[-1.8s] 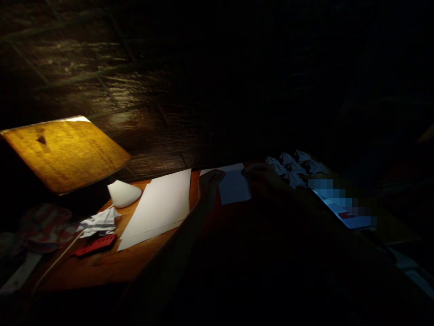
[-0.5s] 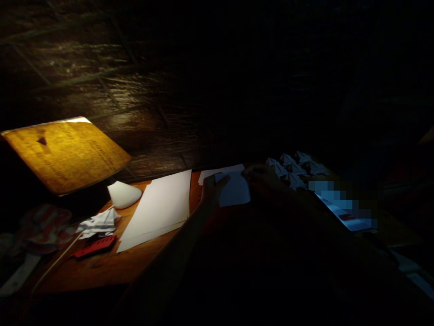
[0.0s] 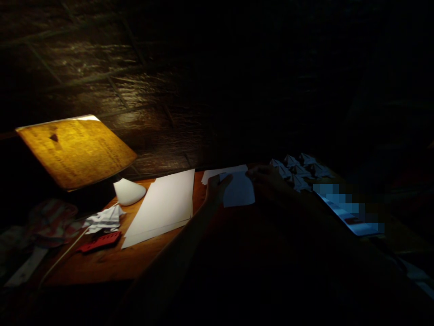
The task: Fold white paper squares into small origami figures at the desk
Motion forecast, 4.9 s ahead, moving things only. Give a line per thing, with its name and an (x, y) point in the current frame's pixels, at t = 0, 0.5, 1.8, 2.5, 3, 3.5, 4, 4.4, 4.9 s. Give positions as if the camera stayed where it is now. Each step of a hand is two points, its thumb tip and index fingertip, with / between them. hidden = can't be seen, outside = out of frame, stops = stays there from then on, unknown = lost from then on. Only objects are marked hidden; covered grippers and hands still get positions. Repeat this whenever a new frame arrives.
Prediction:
left hand: (236, 175)/(232, 182) (238, 177)/(232, 182) (230, 171)/(225, 183) (228, 171)/(222, 183) (228, 174)/(226, 182) (234, 177)/(234, 182) (236, 177)/(232, 182) stops

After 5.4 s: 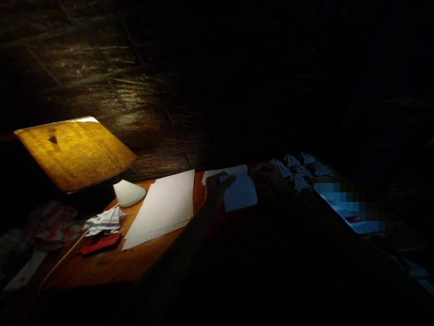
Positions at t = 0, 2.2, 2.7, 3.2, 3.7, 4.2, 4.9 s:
small folded white paper: (239, 192) (239, 185) (239, 184) (234, 181) (231, 178) (227, 176) (238, 171)
right hand: (249, 172)/(254, 176) (245, 176)/(246, 176) (245, 175)/(249, 179) (245, 175)/(252, 182) (245, 178)/(252, 183) (242, 178)/(247, 184) (246, 178)/(244, 176)

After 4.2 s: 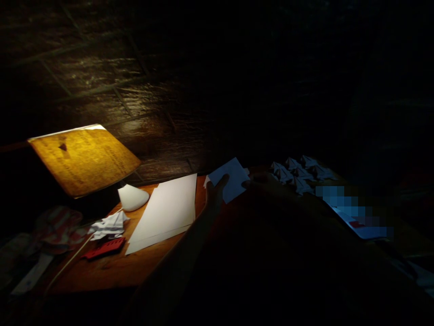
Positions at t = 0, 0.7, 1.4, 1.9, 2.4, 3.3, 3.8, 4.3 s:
small folded white paper: (229, 180) (239, 176) (238, 190) (236, 190) (235, 188) (240, 195) (242, 202) (243, 204)
left hand: (229, 175)/(227, 176) (238, 179)/(237, 183) (236, 179)/(231, 184) (231, 174)/(226, 182) unknown
right hand: (244, 182)/(249, 188) (248, 182)/(246, 180) (242, 198)/(241, 195) (242, 198)/(242, 196) (240, 197)/(241, 195) (247, 180)/(250, 183) (244, 184)/(247, 187) (243, 186)/(248, 189)

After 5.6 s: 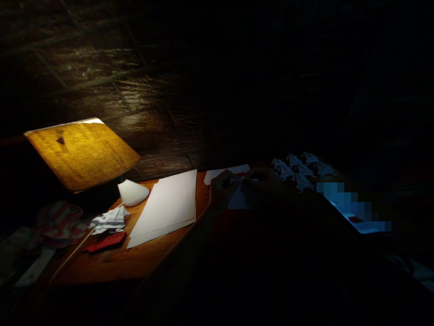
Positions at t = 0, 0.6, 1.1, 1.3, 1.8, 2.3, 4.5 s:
small folded white paper: (238, 196) (240, 192) (239, 192) (238, 186) (239, 194) (243, 198) (245, 184)
left hand: (242, 180)/(240, 181) (233, 175)/(230, 177) (231, 174)/(228, 177) (233, 174)/(230, 176) (236, 177)/(232, 180) (242, 182)/(239, 183) (232, 172)/(230, 172)
right hand: (244, 180)/(247, 182) (249, 172)/(252, 176) (249, 173)/(253, 177) (249, 173)/(253, 176) (246, 176)/(248, 180) (244, 181)/(247, 183) (256, 167)/(260, 170)

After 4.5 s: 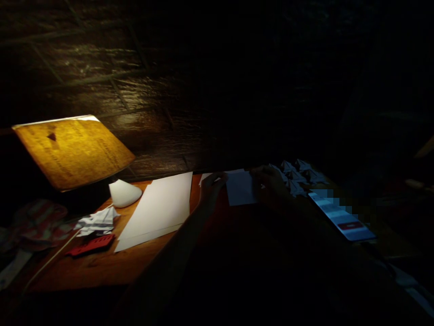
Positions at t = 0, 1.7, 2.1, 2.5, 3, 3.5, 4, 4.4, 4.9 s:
small folded white paper: (241, 188) (241, 198) (245, 204) hidden hidden hidden (241, 204) stops
left hand: (228, 176)/(226, 176) (228, 185)/(227, 178) (246, 209)/(248, 201) (247, 205)/(246, 195) (239, 210)/(244, 201) (238, 209)/(240, 202) (233, 207)/(233, 193) (230, 213)/(232, 193) (231, 213)/(232, 199)
right hand: (252, 172)/(256, 175) (243, 186)/(245, 180) (252, 189)/(252, 184) (247, 202)/(244, 198) (243, 201)/(242, 197) (245, 199)/(241, 192) (250, 197)/(250, 191) (254, 205)/(250, 187) (257, 210)/(250, 188)

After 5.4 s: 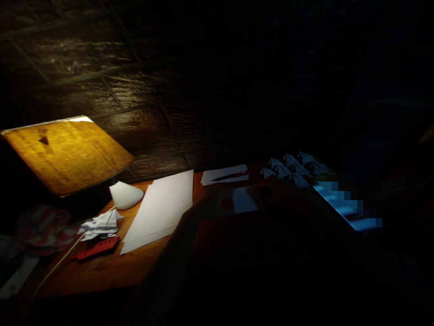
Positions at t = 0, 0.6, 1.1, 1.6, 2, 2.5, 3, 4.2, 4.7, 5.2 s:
small folded white paper: (244, 200) (244, 199) (247, 198) (241, 191) (241, 186) (243, 191) (245, 197) (249, 199) (246, 192) (246, 188)
left hand: (234, 212)/(235, 201) (235, 211)/(237, 189) (236, 192)/(240, 186) (237, 184)/(235, 183) (233, 181)/(233, 179) (233, 181)/(232, 179) (225, 175)/(234, 181) (243, 194)/(238, 194) (236, 183)/(234, 187) (240, 189)/(236, 188)
right hand: (262, 205)/(253, 188) (258, 207)/(250, 187) (253, 183)/(253, 187) unknown

